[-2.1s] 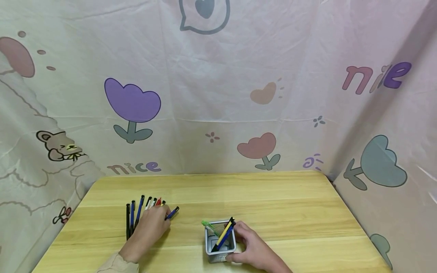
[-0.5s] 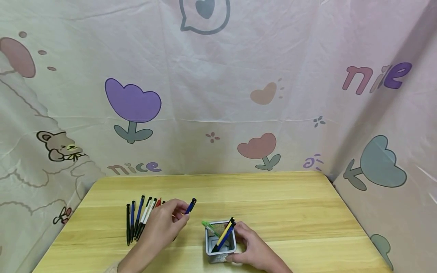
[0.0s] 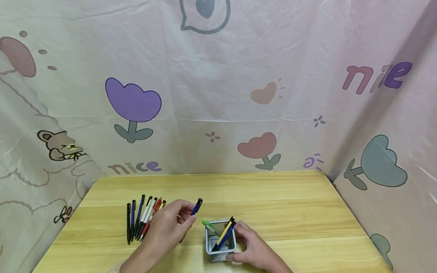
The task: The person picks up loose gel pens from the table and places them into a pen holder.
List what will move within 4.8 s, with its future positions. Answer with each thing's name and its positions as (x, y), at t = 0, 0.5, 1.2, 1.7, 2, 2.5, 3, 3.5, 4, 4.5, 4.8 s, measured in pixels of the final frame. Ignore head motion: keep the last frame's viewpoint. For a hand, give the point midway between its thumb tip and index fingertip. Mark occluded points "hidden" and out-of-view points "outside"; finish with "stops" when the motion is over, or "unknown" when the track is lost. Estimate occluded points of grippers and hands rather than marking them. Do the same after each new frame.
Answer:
blue gel pen: (193, 212) (204, 218) (222, 222) (228, 230) (229, 233) (231, 237) stops
left hand: (190, 217) (202, 218) (219, 227) (226, 235) (225, 239) (227, 242) (227, 242) (221, 234) (201, 219) (174, 211) (158, 207)

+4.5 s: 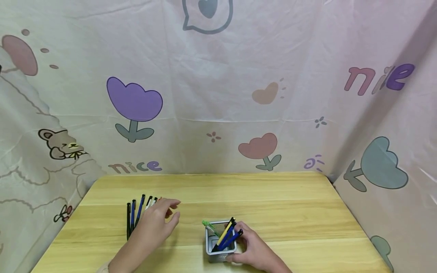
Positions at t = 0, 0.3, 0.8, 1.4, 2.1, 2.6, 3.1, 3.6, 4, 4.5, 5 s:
black gel pen: (128, 222) (128, 222) (128, 222) (128, 222) (128, 221) (127, 220) (124, 223) (126, 215) (142, 202) (151, 201) (162, 205)
left hand: (175, 211) (158, 207) (140, 206) (126, 208) (121, 219) (122, 221) (120, 222) (121, 216) (138, 204) (152, 204) (166, 204)

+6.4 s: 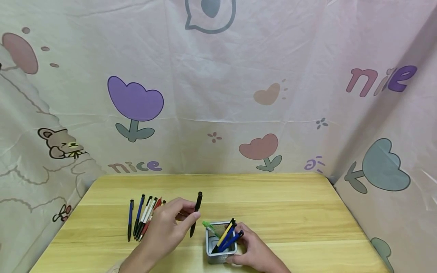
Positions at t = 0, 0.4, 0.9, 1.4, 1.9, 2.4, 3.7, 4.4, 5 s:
black gel pen: (196, 214) (205, 218) (217, 225) (227, 236) (232, 243) (234, 247) stops
left hand: (194, 215) (204, 221) (217, 229) (225, 240) (228, 251) (228, 252) (189, 215) (167, 208) (146, 205)

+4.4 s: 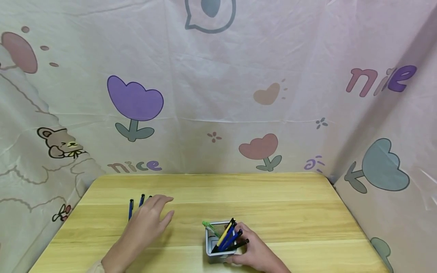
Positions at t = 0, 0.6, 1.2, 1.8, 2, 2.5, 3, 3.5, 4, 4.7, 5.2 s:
blue gel pen: (130, 212) (130, 212) (130, 212) (129, 220) (129, 220) (127, 219) (124, 219) (126, 210) (129, 203) (137, 202) (145, 200)
left hand: (167, 208) (145, 204) (129, 205) (123, 209) (122, 211) (120, 217) (117, 218) (122, 212) (124, 206) (133, 202) (141, 204)

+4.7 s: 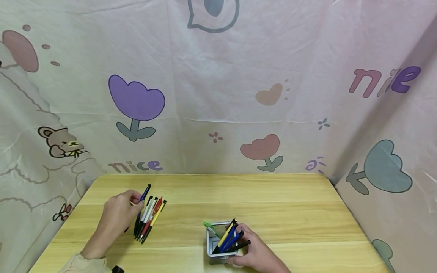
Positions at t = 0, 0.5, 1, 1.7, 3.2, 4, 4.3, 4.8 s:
blue gel pen: (139, 203) (147, 202) (158, 203) (173, 206) (210, 216) (225, 231) (228, 236) (229, 239)
left hand: (134, 202) (142, 204) (155, 206) (169, 209) (210, 220) (225, 234) (227, 241) (227, 245)

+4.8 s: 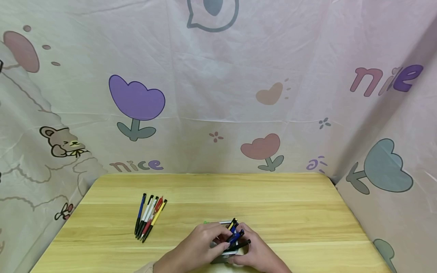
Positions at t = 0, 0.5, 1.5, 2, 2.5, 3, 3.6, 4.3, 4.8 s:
left hand: (227, 245) (228, 246) (201, 224) (173, 210) (156, 204) (145, 203) (136, 204) (134, 204) (133, 207)

